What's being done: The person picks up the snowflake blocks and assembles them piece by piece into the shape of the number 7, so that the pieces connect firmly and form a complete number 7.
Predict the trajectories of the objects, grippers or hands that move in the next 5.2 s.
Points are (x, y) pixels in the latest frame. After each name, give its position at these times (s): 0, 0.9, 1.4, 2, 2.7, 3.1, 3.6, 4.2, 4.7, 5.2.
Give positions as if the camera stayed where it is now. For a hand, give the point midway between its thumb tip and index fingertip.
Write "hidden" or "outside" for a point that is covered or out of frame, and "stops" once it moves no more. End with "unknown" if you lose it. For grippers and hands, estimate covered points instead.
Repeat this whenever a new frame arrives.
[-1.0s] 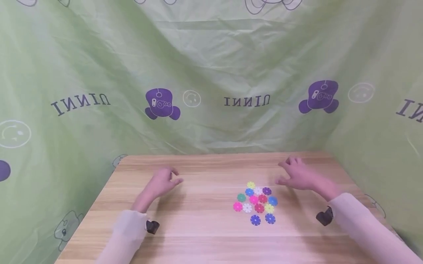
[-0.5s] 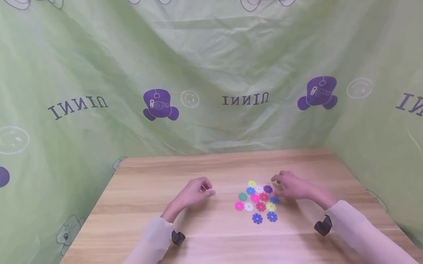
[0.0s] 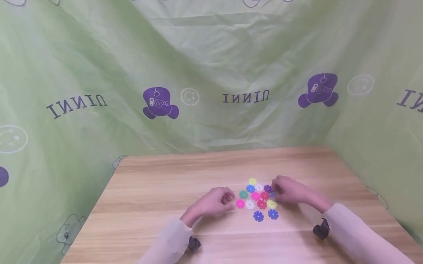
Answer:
pink snowflake block: (241, 204) (241, 204) (240, 202) (239, 202) (240, 200) (237, 195) (233, 195) stops
light blue snowflake block: (274, 196) (280, 200) (283, 200) (280, 201) (264, 193) (251, 188) (243, 193) (240, 193) stops
left hand: (235, 206) (241, 207) (241, 207) (240, 206) (240, 201) (237, 196) (233, 196) stops
right hand: (274, 198) (276, 198) (281, 195) (282, 204) (267, 197) (256, 190) (247, 195) (244, 197) (239, 199) (239, 197)

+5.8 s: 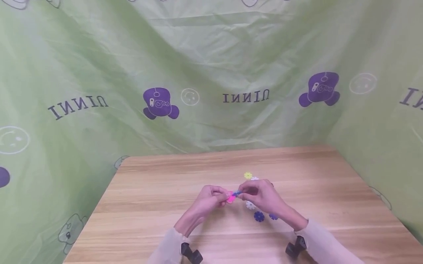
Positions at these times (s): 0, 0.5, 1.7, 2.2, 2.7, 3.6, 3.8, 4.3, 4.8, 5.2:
yellow snowflake block: (271, 195) (271, 195) (271, 193) (270, 193) (268, 195) (250, 193) (246, 194) (240, 195) stops
right hand: (238, 197) (257, 189) (273, 196) (274, 197) (271, 196) (253, 193) (250, 193) (245, 195) (242, 195) (240, 196)

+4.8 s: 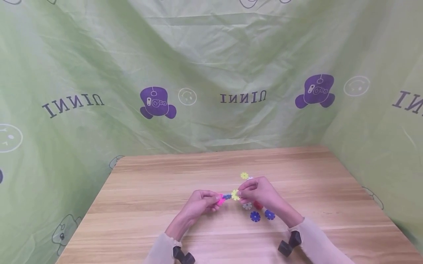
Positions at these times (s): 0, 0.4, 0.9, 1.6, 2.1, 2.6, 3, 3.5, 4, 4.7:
purple snowflake block: (266, 185) (266, 185) (266, 185) (266, 185) (266, 185) (266, 185) (265, 185) (265, 184) (259, 181) (243, 189)
right hand: (239, 195) (237, 196) (237, 197) (238, 195) (238, 194) (260, 181) (265, 186) (267, 186) (262, 182) (247, 191)

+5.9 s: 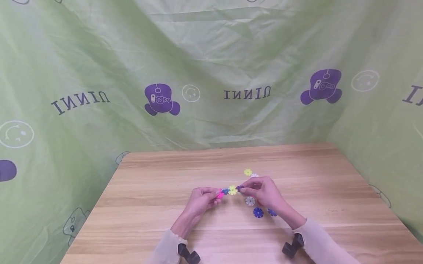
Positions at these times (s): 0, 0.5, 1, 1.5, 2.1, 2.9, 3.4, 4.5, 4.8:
red snowflake block: hidden hidden hidden hidden (259, 185) (256, 180) (245, 185) stops
right hand: (241, 192) (242, 192) (241, 191) (254, 184) (260, 185) (259, 182) (248, 185) stops

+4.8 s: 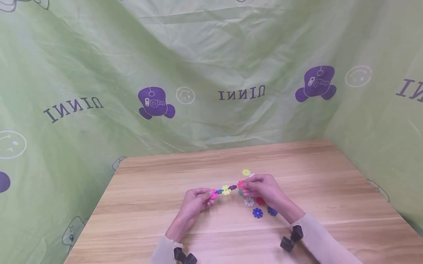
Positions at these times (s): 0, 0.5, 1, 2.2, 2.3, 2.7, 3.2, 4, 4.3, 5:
pink snowflake block: (213, 195) (215, 195) (215, 196) (226, 211) (228, 214) (225, 210) (220, 207) (219, 205) (219, 205) (216, 201)
light blue snowflake block: (219, 191) (221, 192) (221, 192) (229, 203) (229, 205) (225, 202) (220, 199) (219, 198) (219, 197) (216, 193)
yellow snowflake block: (226, 190) (227, 189) (227, 190) (231, 195) (231, 197) (227, 195) (221, 191) (219, 190) (220, 190) (217, 186)
purple snowflake block: (233, 188) (234, 187) (234, 187) (234, 187) (232, 190) (228, 188) (222, 184) (220, 183) (220, 183) (217, 179)
red snowflake block: (241, 185) (241, 185) (240, 185) (235, 181) (233, 183) (228, 182) (222, 178) (220, 176) (220, 176) (217, 173)
yellow snowflake block: (246, 172) (246, 172) (246, 172) hidden hidden hidden (246, 172) (246, 171) (244, 171) (235, 180)
left hand: (214, 193) (215, 193) (216, 195) (225, 212) (228, 214) (225, 213) (220, 209) (219, 207) (219, 206) (217, 202)
right hand: (244, 186) (244, 186) (242, 186) (236, 181) (234, 182) (241, 173) (248, 173) (247, 173) (246, 173) (238, 181)

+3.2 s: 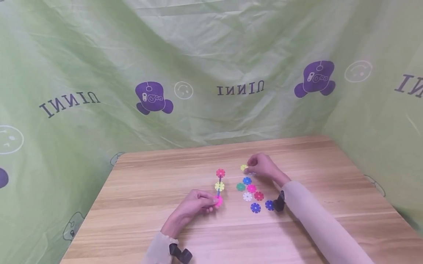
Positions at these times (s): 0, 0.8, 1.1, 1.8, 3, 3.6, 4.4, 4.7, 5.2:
light blue snowflake block: (219, 194) (217, 193) (217, 193) (215, 189) (217, 190) (217, 191) (215, 193) (211, 191) (212, 190)
purple snowflake block: (220, 180) (218, 179) (219, 179) (215, 175) (217, 177) (217, 178) (216, 179) (211, 177) (212, 177)
red snowflake block: (221, 173) (218, 172) (219, 172) (215, 169) (217, 170) (217, 172) (216, 173) (211, 171) (212, 171)
yellow snowflake block: (245, 168) (244, 167) (242, 166) (234, 175) (225, 197) (223, 197) (222, 199) (218, 198) (219, 197)
right hand: (247, 169) (245, 169) (244, 168) (237, 177) (228, 200) (226, 201) (225, 197) (240, 176) (252, 173)

